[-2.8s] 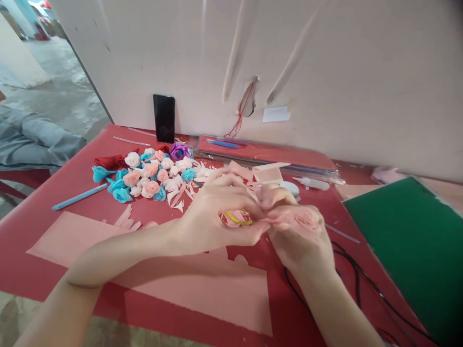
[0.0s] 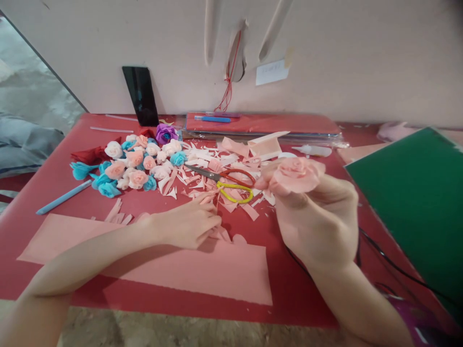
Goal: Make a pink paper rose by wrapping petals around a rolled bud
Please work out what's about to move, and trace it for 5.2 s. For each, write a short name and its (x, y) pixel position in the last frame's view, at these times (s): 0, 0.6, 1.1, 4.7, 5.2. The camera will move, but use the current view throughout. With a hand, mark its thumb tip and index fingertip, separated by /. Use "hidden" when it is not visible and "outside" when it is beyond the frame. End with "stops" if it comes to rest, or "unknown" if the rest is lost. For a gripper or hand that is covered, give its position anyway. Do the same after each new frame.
pink paper rose: (297, 174) (287, 180) (286, 182) (283, 181) (280, 182)
left hand: (216, 231)/(217, 236) (216, 226)/(215, 230) (215, 255)/(218, 251) (225, 225)/(230, 233) (221, 230)/(229, 234)
right hand: (268, 183)/(275, 184) (262, 189)/(268, 190) (263, 192)/(266, 194) (266, 191)/(267, 186) (263, 192)/(266, 190)

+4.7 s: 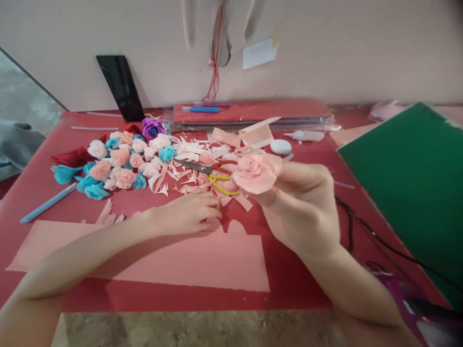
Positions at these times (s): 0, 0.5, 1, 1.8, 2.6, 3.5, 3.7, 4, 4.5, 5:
pink paper rose: (257, 171) (254, 172) (254, 172) (256, 170) (255, 171) (256, 171) (258, 171) (275, 168) (261, 238) (272, 192)
pink paper petal: (213, 225) (214, 224) (215, 227) (216, 227) (216, 228) (220, 226) (222, 221) (216, 202) (208, 210) (257, 173)
left hand: (217, 219)/(222, 226) (213, 223)/(222, 227) (213, 222)/(222, 227) (214, 220)/(223, 228) (212, 220)/(224, 222) (216, 218)/(212, 220) (216, 209)/(213, 212) (205, 190)/(204, 186) (187, 193)/(186, 195) (225, 193)/(248, 177)
right hand: (242, 183)/(239, 178) (240, 184)/(239, 181) (236, 185)/(238, 173) (238, 185)/(237, 186) (239, 183)/(235, 187) (237, 183)/(239, 192) (240, 183)/(239, 192) (253, 179)/(247, 185) (246, 219)/(223, 221) (239, 187)/(229, 197)

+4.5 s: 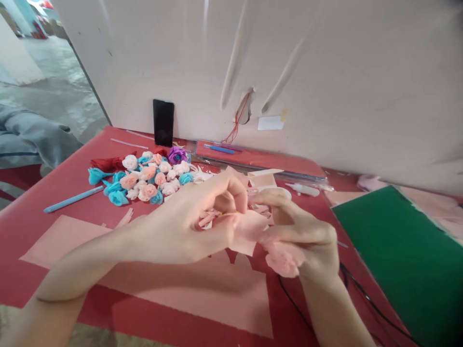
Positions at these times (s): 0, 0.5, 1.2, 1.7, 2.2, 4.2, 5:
pink paper rose: (284, 258) (287, 230) (280, 237) (275, 233) (273, 224) (261, 215) (262, 216)
pink paper petal: (247, 232) (280, 214) (284, 226) (281, 224) (283, 221) (264, 247) (254, 243)
left hand: (232, 217)/(237, 219) (261, 223)/(277, 216) (253, 219)/(288, 226) (255, 221)/(281, 231) (258, 227)/(277, 236) (267, 227)/(261, 228) (260, 230)/(254, 230)
right hand: (271, 245)/(259, 242) (260, 221)/(256, 227) (258, 218)/(254, 226) (257, 215)/(253, 222) (256, 218)/(260, 209) (262, 236)/(252, 236) (244, 238)/(245, 247)

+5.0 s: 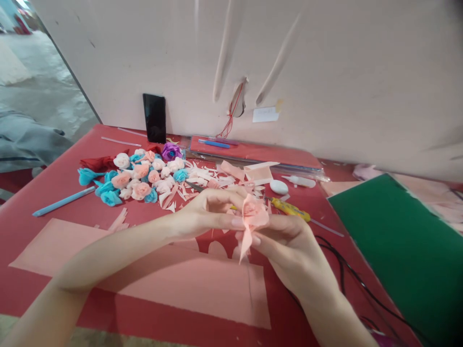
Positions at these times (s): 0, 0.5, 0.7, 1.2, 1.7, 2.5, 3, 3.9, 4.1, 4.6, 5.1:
pink paper rose: (254, 211) (248, 215) (252, 217) (240, 229) (238, 236) (255, 225) (267, 217) (273, 216) (271, 218) (258, 210) (259, 210)
pink paper petal: (246, 240) (246, 249) (252, 252) (235, 253) (233, 256) (244, 239) (254, 236) (261, 239) (260, 241) (258, 236) (253, 236)
left hand: (252, 226)/(247, 226) (246, 231)/(244, 229) (249, 230)/(258, 222) (236, 211)/(236, 233) (239, 220)/(236, 242) (238, 203)/(252, 192) (252, 214)/(236, 233) (269, 229)/(251, 225) (268, 237)/(253, 230) (258, 227)/(255, 235) (260, 228)/(251, 234)
right hand: (236, 235)/(237, 244) (242, 242)/(241, 258) (247, 243)/(245, 259) (233, 241)/(236, 258) (232, 247)/(240, 268) (249, 238)/(246, 256) (257, 231)/(256, 246) (262, 236)/(263, 226) (262, 238)/(257, 237) (252, 231)/(246, 235) (254, 236)/(249, 232)

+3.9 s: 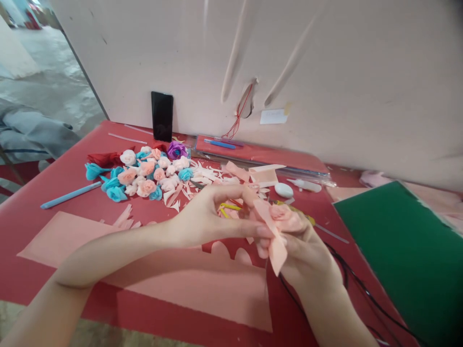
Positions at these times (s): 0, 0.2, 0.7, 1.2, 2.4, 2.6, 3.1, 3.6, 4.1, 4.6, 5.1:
pink paper rose: (287, 219) (284, 220) (270, 212) (272, 212) (261, 204) (258, 205) (261, 207) (265, 217) (283, 244) (282, 232) (284, 258)
pink paper petal: (273, 241) (272, 243) (270, 238) (265, 238) (265, 216) (264, 215) (265, 217) hidden hidden hidden hidden
left hand: (283, 231)/(262, 226) (281, 239)/(265, 231) (269, 229)/(267, 236) (272, 230)/(262, 236) (264, 223)/(256, 224) (264, 223)/(264, 224) (267, 226)/(282, 221) (271, 232)/(277, 249) (271, 215)/(267, 232) (275, 224)/(267, 230) (281, 239)/(270, 240)
right hand: (275, 239)/(277, 228) (275, 241)/(270, 239) (264, 233)/(258, 236) (266, 238)/(262, 233) (260, 221)/(258, 235) (262, 221)/(261, 234) (253, 224)/(252, 242) (267, 233)/(266, 241) (281, 241)/(271, 262) unknown

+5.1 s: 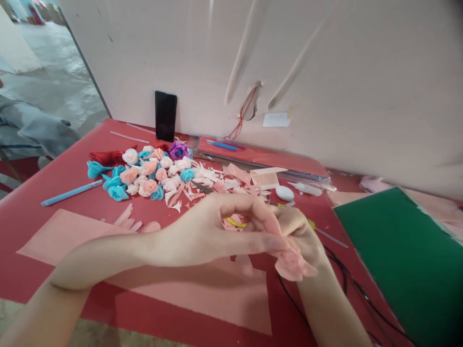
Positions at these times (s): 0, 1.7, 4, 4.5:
pink paper rose: (292, 262) (273, 209) (279, 222) (275, 228)
left hand: (290, 244)/(278, 244) (258, 206)/(256, 211) (260, 216)/(265, 229) (259, 227)/(261, 231)
right hand: (285, 246)/(271, 254) (267, 221)/(266, 230) (275, 243)/(269, 244) (272, 250)/(272, 259)

